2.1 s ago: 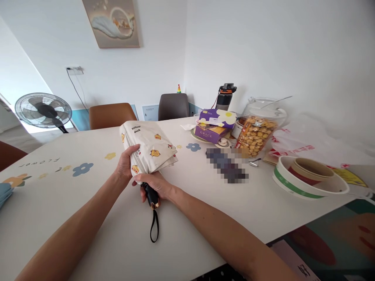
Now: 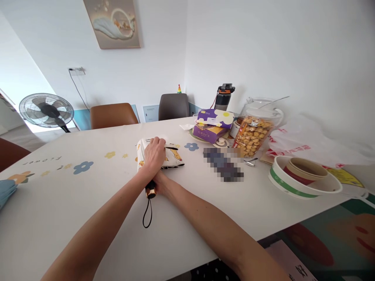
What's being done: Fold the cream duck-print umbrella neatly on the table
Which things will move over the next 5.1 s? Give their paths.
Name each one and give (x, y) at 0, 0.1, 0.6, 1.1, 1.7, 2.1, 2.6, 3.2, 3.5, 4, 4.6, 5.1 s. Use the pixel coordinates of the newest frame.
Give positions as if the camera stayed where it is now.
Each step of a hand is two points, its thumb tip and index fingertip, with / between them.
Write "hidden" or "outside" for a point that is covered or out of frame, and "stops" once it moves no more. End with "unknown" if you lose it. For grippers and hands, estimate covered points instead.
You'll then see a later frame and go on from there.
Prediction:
cream duck-print umbrella: (152, 156) (153, 156) (149, 155) (153, 153) (156, 154) (153, 153) (141, 159) (139, 156) (159, 155) (156, 154) (151, 158) (150, 155)
left hand: (161, 148)/(165, 145) (159, 146)/(162, 142) (123, 145)/(122, 145) (121, 157)/(121, 159) (124, 160)/(122, 153) (149, 152)/(149, 156) unknown
right hand: (141, 165)/(144, 169) (141, 167)/(143, 171) (141, 169)/(142, 169) (148, 158)/(149, 163) (149, 163)/(152, 165) (143, 168)/(147, 171) (133, 179)/(139, 183) (130, 181)/(133, 183) (144, 164)/(147, 166) (146, 164)/(142, 169) (135, 174)/(142, 173) (142, 160)/(145, 167)

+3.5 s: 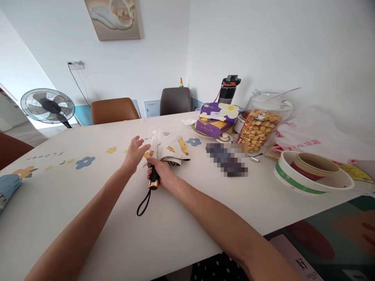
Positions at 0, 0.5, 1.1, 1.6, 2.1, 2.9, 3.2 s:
cream duck-print umbrella: (161, 151) (158, 150) (153, 153) (152, 150) (151, 150) (148, 152) (142, 150)
left hand: (150, 145)/(144, 138) (160, 159)/(164, 149) (139, 144)/(143, 134) (126, 135)/(125, 128) (118, 142)/(118, 130) (148, 145)/(141, 142) (135, 135)/(140, 136)
right hand: (146, 160)/(149, 161) (148, 160)/(144, 164) (137, 169)/(144, 168) (144, 155)/(147, 163) (145, 158)/(148, 163) (136, 174)/(141, 175) (133, 178)/(139, 179)

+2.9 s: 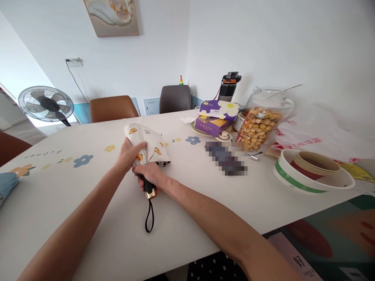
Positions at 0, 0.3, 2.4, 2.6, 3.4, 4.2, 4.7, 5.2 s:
cream duck-print umbrella: (145, 150) (139, 148) (152, 150) (152, 150) (155, 151) (153, 146) (148, 151) (148, 149)
left hand: (146, 143)/(139, 140) (132, 133)/(138, 134) (167, 153)/(166, 159) (167, 151)/(166, 154) (147, 140)/(148, 135) (126, 118)/(130, 117) (117, 163)/(116, 161) (117, 148)/(116, 151)

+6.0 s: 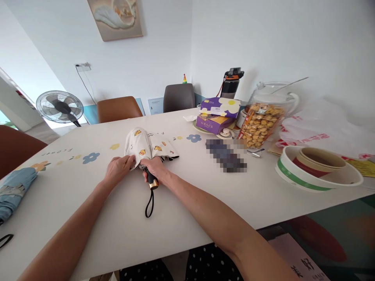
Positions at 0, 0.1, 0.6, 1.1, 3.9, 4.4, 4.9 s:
cream duck-print umbrella: (148, 149) (147, 149) (139, 152) (139, 148) (152, 149) (154, 149) (149, 149)
left hand: (132, 157)/(130, 166) (124, 158)/(120, 166) (134, 146)/(129, 140) (135, 140)/(138, 137) (170, 150)/(167, 157) (160, 139)/(161, 145) (134, 145)/(132, 147)
right hand: (137, 162)/(144, 164) (139, 162)/(144, 164) (132, 171)/(136, 170) (131, 170)/(136, 169) unknown

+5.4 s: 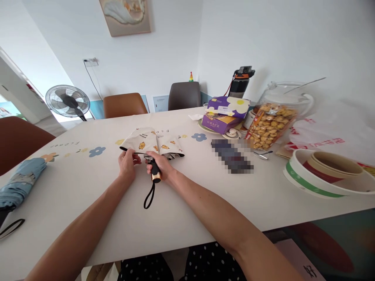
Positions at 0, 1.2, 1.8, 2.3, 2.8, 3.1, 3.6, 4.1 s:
left hand: (134, 151)/(134, 153) (153, 144)/(149, 143) (143, 138)/(148, 141) (144, 139)/(148, 143) (149, 141)/(148, 146) (148, 139)/(146, 140) (150, 141)/(147, 144) (158, 152)/(156, 147)
right hand: (146, 151)/(148, 156) (141, 156)/(147, 160) (138, 160)/(141, 159) (138, 161)/(141, 163) (140, 159)/(143, 161) (139, 159)/(140, 160) (139, 159)/(141, 160) (142, 161)/(143, 160)

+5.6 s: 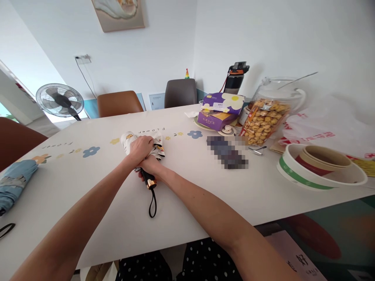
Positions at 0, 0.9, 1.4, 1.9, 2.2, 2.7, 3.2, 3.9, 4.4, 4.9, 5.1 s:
left hand: (152, 141)/(153, 145) (138, 136)/(140, 137) (138, 141)/(144, 139) (142, 145)/(141, 138) (136, 141)/(137, 139) (131, 144)/(132, 130) unknown
right hand: (132, 167)/(137, 164) (129, 165)/(137, 167) (130, 166)/(137, 167) (130, 167)/(137, 168) (130, 168)/(137, 169) (132, 167)/(137, 166) (131, 166)/(136, 166) (132, 166)/(138, 166) (133, 163)/(140, 163) (138, 149)/(140, 158) (136, 153)/(143, 158)

